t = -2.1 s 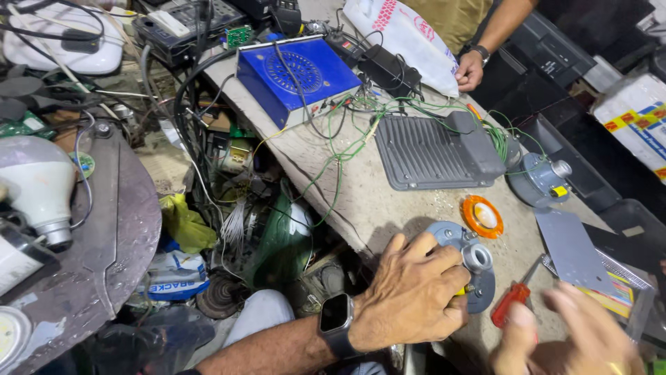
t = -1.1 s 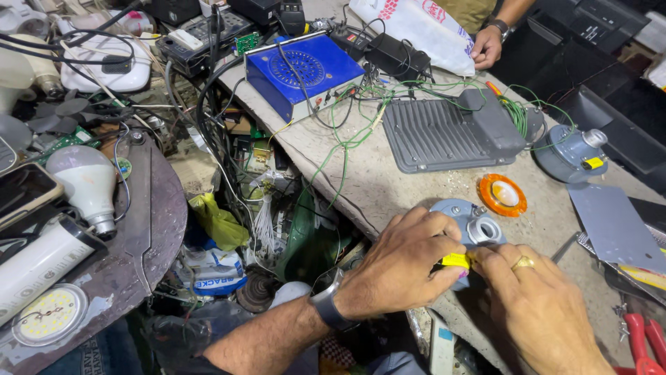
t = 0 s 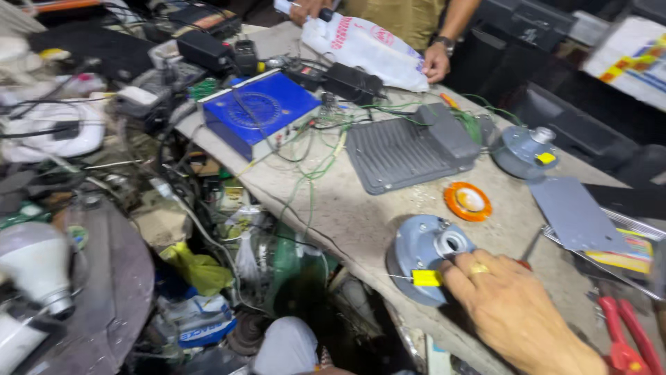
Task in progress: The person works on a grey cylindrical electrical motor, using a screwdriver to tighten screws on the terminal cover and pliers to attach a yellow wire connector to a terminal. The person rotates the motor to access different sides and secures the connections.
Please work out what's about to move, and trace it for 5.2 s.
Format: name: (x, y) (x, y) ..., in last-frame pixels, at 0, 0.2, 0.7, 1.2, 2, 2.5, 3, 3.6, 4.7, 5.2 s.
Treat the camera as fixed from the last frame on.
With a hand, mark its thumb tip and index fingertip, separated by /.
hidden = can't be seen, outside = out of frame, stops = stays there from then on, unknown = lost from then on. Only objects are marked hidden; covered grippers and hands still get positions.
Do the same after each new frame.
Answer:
left hand: outside/(409, 366) (434, 372)/(440, 243) (366, 295)/(390, 177) (366, 258)/(372, 145) (436, 299)/(428, 264) (438, 296)/(438, 269) (439, 300)/(434, 266) (434, 300)/(428, 272) (437, 299)/(431, 271) (437, 300)/(429, 263)
right hand: (469, 297)/(448, 271) (467, 302)/(449, 276) (463, 300)/(446, 273) (461, 300)/(449, 272) (461, 296)/(447, 271) (455, 294)/(450, 275) (463, 300)/(457, 284) (463, 303)/(458, 282) (469, 306)/(459, 283) (465, 306)/(459, 289)

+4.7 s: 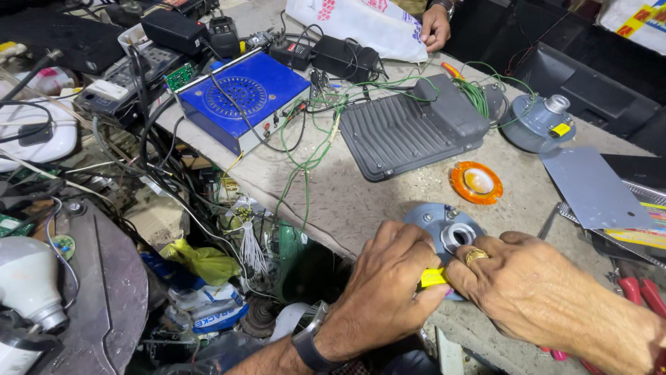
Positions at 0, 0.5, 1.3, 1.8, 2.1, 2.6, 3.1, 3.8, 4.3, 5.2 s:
grey cylindrical motor: (445, 237) (445, 239) (443, 248) (433, 250) (447, 251) stops
yellow capacitor connector with wire lead: (433, 277) (434, 278) (415, 264) (393, 260) (423, 272) (427, 271) (432, 273) (434, 275) (436, 278) (433, 272)
red-handled long-nose pliers: hidden hidden (547, 305) (547, 305) (537, 290) outside (508, 269) (505, 260) (510, 284) (507, 274)
left hand: (444, 291)/(436, 261) (444, 291)/(435, 253) (432, 278)/(429, 259) (406, 288)/(413, 252) (436, 296)/(433, 263) (440, 290)/(441, 261) (447, 289)/(447, 263) (449, 304)/(448, 265) (450, 309)/(449, 266) (439, 293)/(445, 265)
right hand: (477, 292)/(467, 269) (473, 291)/(467, 273) (588, 349)/(617, 321) (622, 345)/(654, 327) (518, 332)/(567, 291) (649, 313)/outside (543, 285)/(529, 245) (530, 260)/(524, 236) (557, 316)/(551, 274) (540, 309)/(539, 264)

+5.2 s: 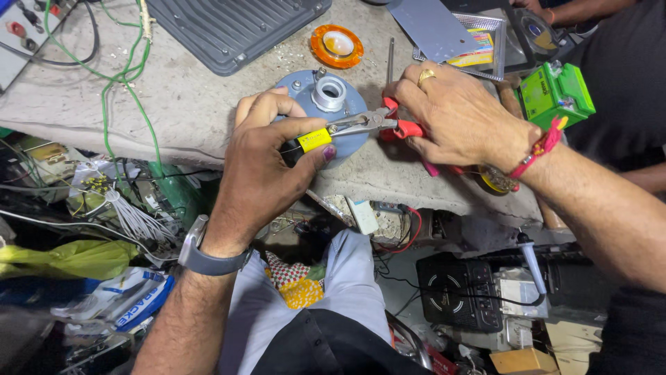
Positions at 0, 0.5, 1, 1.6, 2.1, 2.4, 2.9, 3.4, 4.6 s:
yellow capacitor connector with wire lead: (314, 140) (313, 144) (312, 140) (359, 137) (365, 130) stops
red-handled long-nose pliers: (380, 121) (376, 128) (456, 56) (418, 85) stops
left hand: (327, 157)/(322, 126) (326, 156)/(318, 133) (303, 179)/(292, 111) (351, 161)/(338, 147) (367, 166)/(362, 153) (372, 176)/(365, 168) (371, 185)/(365, 172) (361, 187)/(356, 167) (355, 187)/(362, 161)
right hand: (410, 139)/(401, 98) (407, 144)/(403, 105) (442, 91)/(476, 71) (393, 130)/(397, 110) (371, 144)/(371, 128) (366, 147)/(373, 128) (363, 155)/(372, 141) (360, 159)/(371, 142) (375, 154)/(388, 135)

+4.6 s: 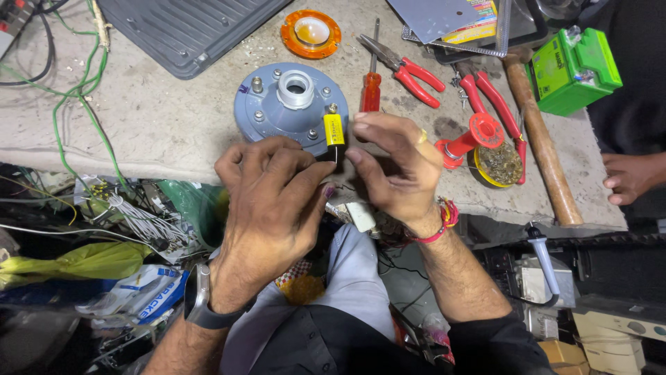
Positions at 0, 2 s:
left hand: (325, 192)/(329, 165) (254, 224)/(243, 206)
right hand: (351, 153)/(361, 132) (435, 291)/(431, 293)

